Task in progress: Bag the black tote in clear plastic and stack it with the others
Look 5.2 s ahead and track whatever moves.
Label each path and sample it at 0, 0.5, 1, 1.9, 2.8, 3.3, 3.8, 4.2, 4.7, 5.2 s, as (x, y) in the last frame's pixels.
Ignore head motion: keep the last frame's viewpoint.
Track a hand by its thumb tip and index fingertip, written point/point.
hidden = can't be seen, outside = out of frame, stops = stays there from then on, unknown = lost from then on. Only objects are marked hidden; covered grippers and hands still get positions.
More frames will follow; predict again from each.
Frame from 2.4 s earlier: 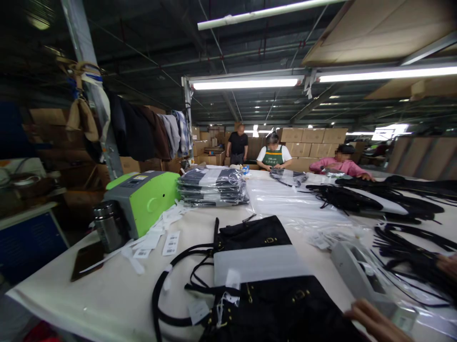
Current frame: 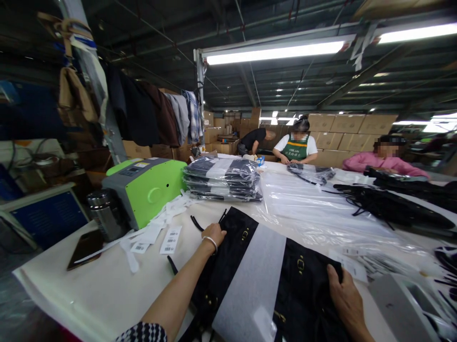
black tote bag with white paper band: (256, 283) (256, 284) (256, 284) (256, 281) (247, 281) (242, 285) (241, 280) (251, 269) (253, 265) (255, 266)
left hand: (226, 232)/(222, 234) (227, 224)/(224, 225) (212, 246)/(209, 238) (232, 210)/(227, 213) (223, 210)/(221, 209) (233, 222)/(230, 212) (231, 222)/(227, 212) (229, 222)/(227, 214) (230, 220)/(222, 210) (231, 218)/(223, 210)
right hand: (330, 264)/(338, 266) (331, 264)/(338, 266) (330, 265)/(337, 266) (330, 264)/(334, 266) (318, 263)/(321, 264) (318, 262)/(320, 264) (317, 259)/(321, 268) (302, 231)/(301, 238) (301, 226)/(306, 231) (298, 227)/(301, 235)

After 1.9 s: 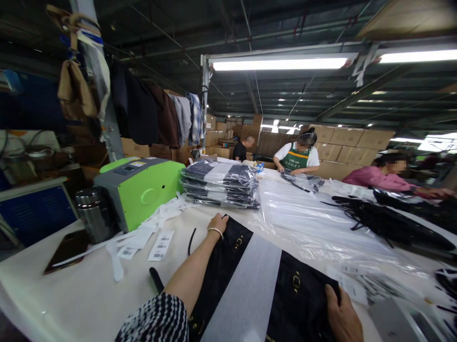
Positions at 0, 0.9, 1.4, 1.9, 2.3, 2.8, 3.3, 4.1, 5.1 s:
black tote bag with white paper band: (248, 296) (239, 295) (233, 300) (233, 294) (244, 282) (247, 279) (249, 279) (247, 290) (247, 289)
left hand: (228, 217)/(223, 220) (219, 216)/(217, 215) (228, 229)/(226, 218) (226, 229)/(223, 218) (224, 229)/(222, 220) (226, 227)/(218, 216) stops
right hand: (328, 283)/(332, 284) (316, 281)/(318, 282) (316, 280)/(317, 282) (315, 276)/(318, 287) (300, 244)/(299, 251) (298, 239)/(304, 244) (295, 240)/(298, 249) (299, 290)/(303, 278) (332, 313)/(331, 307)

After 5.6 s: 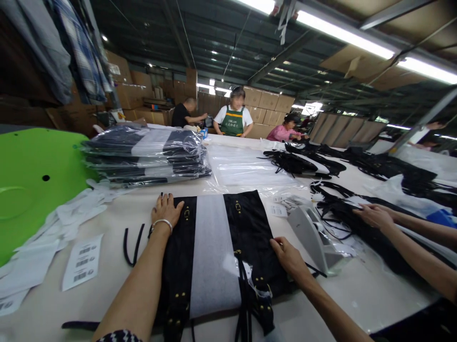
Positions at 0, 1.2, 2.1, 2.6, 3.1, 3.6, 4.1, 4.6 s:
black tote bag with white paper band: (214, 250) (212, 239) (212, 246) (218, 247) stops
left hand: (182, 200)/(171, 194) (180, 202)/(170, 194) (166, 198)/(170, 197) (173, 185)/(168, 195) (170, 191)/(168, 185) (193, 243)/(187, 225) (152, 248)/(145, 264) (156, 266)/(146, 276)
right hand: (271, 239)/(272, 244) (235, 195)/(239, 190) (249, 192)/(253, 201) (251, 192)/(253, 195) (252, 193)/(253, 194) (249, 186)/(252, 180) (243, 202)/(248, 196) (243, 203)/(248, 196)

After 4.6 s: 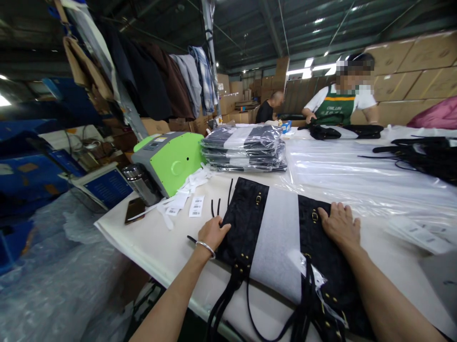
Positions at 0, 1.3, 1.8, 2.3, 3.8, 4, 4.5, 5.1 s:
black tote bag with white paper band: (278, 237) (279, 241) (276, 236) (279, 233) (280, 220) (278, 219) (280, 217) (280, 216)
left hand: (229, 226)/(222, 228) (257, 216)/(247, 203) (256, 194)/(250, 183) (249, 196)/(249, 192) (272, 187)/(264, 194) (269, 189)/(262, 195) (298, 195)/(286, 199) (303, 201)/(298, 197)
right hand: (322, 208)/(334, 204) (321, 209)/(334, 204) (321, 211)/(333, 204) (325, 204)/(333, 200) (317, 195)/(317, 202) stops

